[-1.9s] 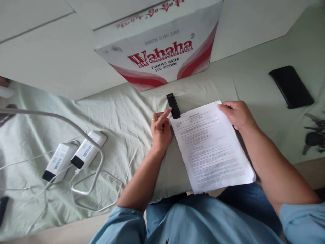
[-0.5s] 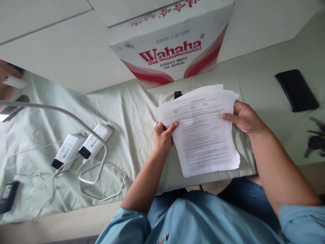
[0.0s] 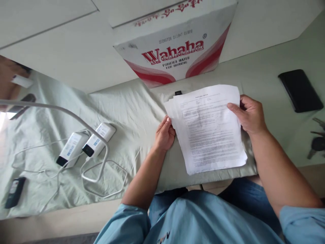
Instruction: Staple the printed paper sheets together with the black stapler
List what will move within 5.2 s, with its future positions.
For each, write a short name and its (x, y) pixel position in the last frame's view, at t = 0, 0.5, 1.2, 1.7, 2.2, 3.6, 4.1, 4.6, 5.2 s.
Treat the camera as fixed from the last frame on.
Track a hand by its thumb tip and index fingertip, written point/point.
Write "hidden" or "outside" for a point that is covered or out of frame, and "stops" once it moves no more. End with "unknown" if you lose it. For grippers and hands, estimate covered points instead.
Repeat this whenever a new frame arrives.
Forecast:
stack of printed paper sheets: (208, 130) (209, 132) (208, 133) (209, 132) (209, 132) (212, 136) (191, 121) (185, 102) (203, 122)
left hand: (171, 116)/(172, 117) (174, 117)/(176, 123) (177, 119)/(180, 119) (177, 120)/(182, 120) (175, 120)/(179, 118) (178, 122)/(180, 131) (160, 116)/(165, 120) (152, 120)/(153, 120) (168, 139)/(165, 128)
right hand: (226, 104)/(229, 105) (228, 102)/(229, 105) (222, 105)/(226, 108) (230, 100)/(233, 107) (228, 101)/(231, 109) (224, 103)/(223, 103) (221, 117)/(222, 99) (231, 110)/(229, 108) (231, 132)/(230, 123)

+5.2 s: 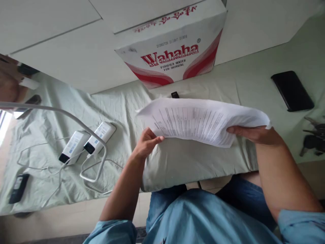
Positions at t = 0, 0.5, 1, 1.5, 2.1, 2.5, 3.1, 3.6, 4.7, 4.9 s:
stack of printed paper sheets: (198, 121) (195, 114) (202, 131) (209, 148) (212, 144) (213, 142) (211, 143) (202, 138) (204, 136) (204, 136)
black stapler: (175, 96) (175, 96) (175, 96) (175, 96) (175, 96) (178, 103) (178, 96) stops
left hand: (165, 137)/(162, 127) (168, 129)/(165, 125) unknown
right hand: (224, 130)/(224, 121) (220, 131)/(218, 121) (226, 115)/(223, 104) (214, 113)/(228, 121) (220, 111)/(228, 118) (223, 110)/(228, 117) (221, 114)/(222, 118) (215, 114)/(218, 110) (220, 106)/(221, 106) (219, 107)/(220, 107)

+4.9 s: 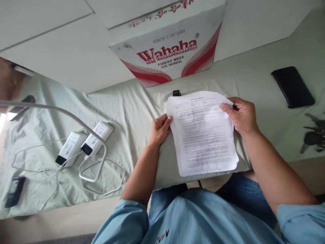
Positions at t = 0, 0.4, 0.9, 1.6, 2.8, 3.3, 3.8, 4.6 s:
stack of printed paper sheets: (204, 134) (203, 132) (201, 134) (199, 135) (187, 109) (197, 108) (201, 152) (206, 151)
left hand: (174, 116)/(169, 126) (171, 114)/(166, 126) (171, 114)/(168, 126) (170, 115)/(166, 127) (153, 116)/(154, 122) unknown
right hand: (219, 105)/(220, 105) (224, 100)/(227, 102) (218, 104)/(221, 108) (214, 107)/(221, 97) (251, 98)/(224, 108) (217, 120)/(215, 109) (218, 127)/(212, 107) (213, 115)/(226, 121)

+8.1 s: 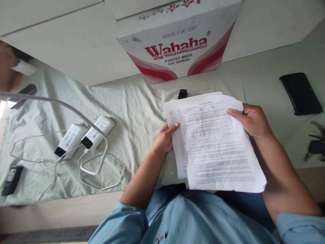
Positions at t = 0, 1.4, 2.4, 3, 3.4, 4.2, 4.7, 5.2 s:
stack of printed paper sheets: (216, 142) (210, 141) (204, 139) (204, 140) (200, 128) (211, 141) (211, 115) (208, 151)
left hand: (180, 124)/(181, 122) (176, 121)/(179, 124) (176, 121)/(183, 123) (178, 122)/(183, 124) (169, 119)/(173, 119) (168, 134)/(168, 123) (172, 126)/(170, 123) (186, 137)/(174, 139)
right hand: (225, 111)/(226, 113) (221, 112)/(221, 115) (219, 112)/(222, 116) (217, 113)/(220, 117) (223, 115)/(220, 109) (257, 137)/(239, 125) (226, 121)/(226, 111) (223, 128)/(216, 112)

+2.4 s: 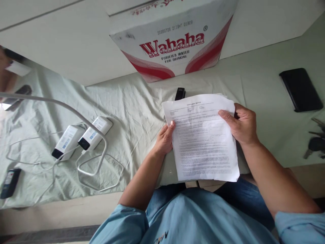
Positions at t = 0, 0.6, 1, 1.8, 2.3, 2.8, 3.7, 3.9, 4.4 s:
stack of printed paper sheets: (203, 138) (203, 139) (199, 127) (210, 140) (209, 114) (207, 150) (210, 146) (209, 147) (210, 153)
left hand: (173, 120)/(181, 122) (175, 121)/(181, 123) (167, 118)/(171, 118) (166, 133)/(166, 123) (171, 126)/(168, 123) (185, 137)/(172, 139) (180, 125)/(182, 126) (181, 124)/(183, 128) (181, 125)/(183, 135)
right hand: (217, 111)/(221, 114) (215, 112)/(219, 116) (221, 114)/(219, 107) (256, 136)/(238, 123) (225, 120)/(225, 110) (221, 127)/(215, 111) (216, 118)/(215, 115) (215, 119)/(214, 116) (218, 111)/(227, 124)

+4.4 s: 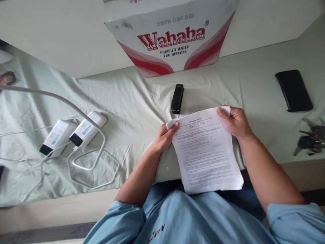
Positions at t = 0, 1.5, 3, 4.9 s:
stack of printed paper sheets: (207, 150) (201, 147) (205, 142) (196, 131)
black stapler: (177, 99) (177, 99) (179, 94) (171, 85)
left hand: (179, 122)/(180, 132) (172, 109)/(170, 115) (170, 109)/(178, 99) (177, 103)/(177, 108)
right hand: (216, 109)/(224, 122) (215, 110)/(214, 110) (220, 104)/(220, 108) (230, 107)/(232, 105)

